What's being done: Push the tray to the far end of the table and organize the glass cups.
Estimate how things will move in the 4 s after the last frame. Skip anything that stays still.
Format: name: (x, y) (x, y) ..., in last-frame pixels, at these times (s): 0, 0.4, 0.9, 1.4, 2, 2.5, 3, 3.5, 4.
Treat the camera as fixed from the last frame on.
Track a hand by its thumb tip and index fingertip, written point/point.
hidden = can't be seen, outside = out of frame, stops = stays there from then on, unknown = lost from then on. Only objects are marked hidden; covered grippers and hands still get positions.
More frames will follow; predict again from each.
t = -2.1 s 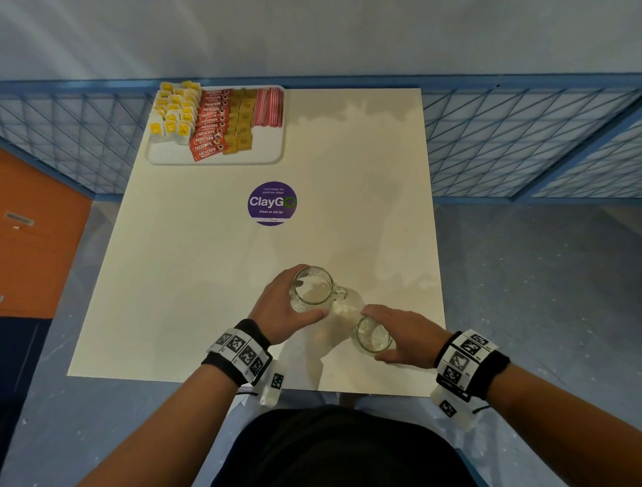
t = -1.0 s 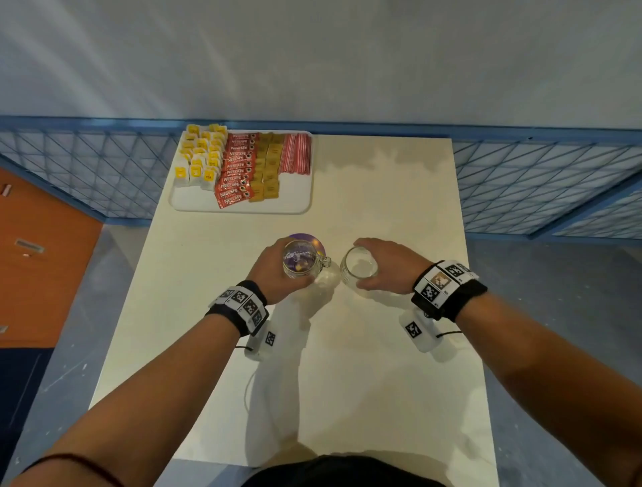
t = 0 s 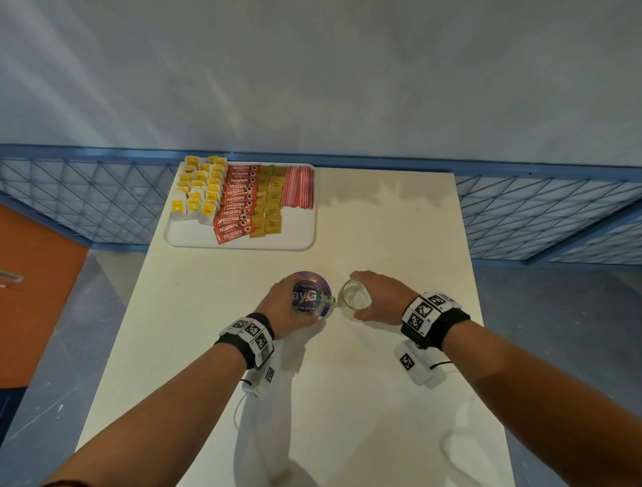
clear glass mug: (355, 297) (358, 298) (358, 298) (358, 275) (341, 200) (334, 183) stops
left hand: (323, 319)/(310, 283) (335, 313)/(324, 270) (353, 311)/(348, 281) (357, 287)/(351, 263) (340, 212)/(334, 188) (332, 194)/(325, 172) (334, 189)/(327, 171) (320, 194)/(313, 177) (308, 263)/(304, 251)
right hand: (354, 313)/(351, 274) (366, 317)/(366, 275) (379, 305)/(377, 299) (380, 281)/(376, 277) (362, 203)/(359, 200) (353, 184)/(349, 184) (354, 180)/(350, 178) (355, 194)/(353, 187) (336, 266)/(333, 259)

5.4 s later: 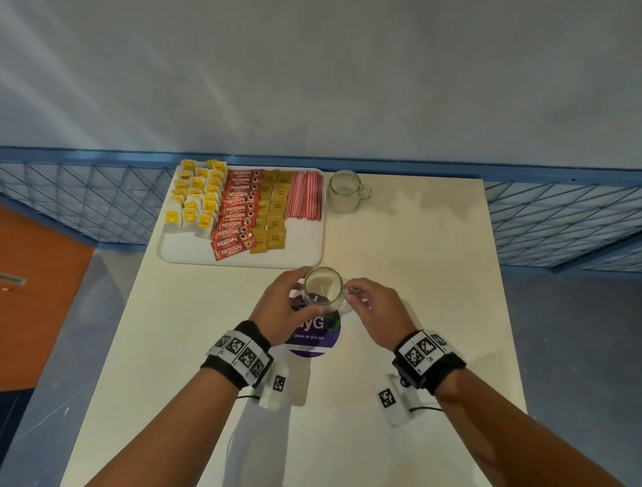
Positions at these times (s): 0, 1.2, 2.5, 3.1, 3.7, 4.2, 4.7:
clear glass mug: (323, 289) (344, 228) (344, 229) (342, 228) stops
left hand: (324, 308)/(313, 269) (342, 242)/(333, 211) (333, 196)/(333, 181) (342, 240)/(331, 212) (341, 236)/(333, 210) stops
right hand: (349, 295)/(345, 288) (365, 231)/(362, 225) (356, 201)/(358, 182) (365, 224)/(362, 217) (366, 222)/(359, 218) (367, 221)/(360, 217) (367, 218)/(361, 212)

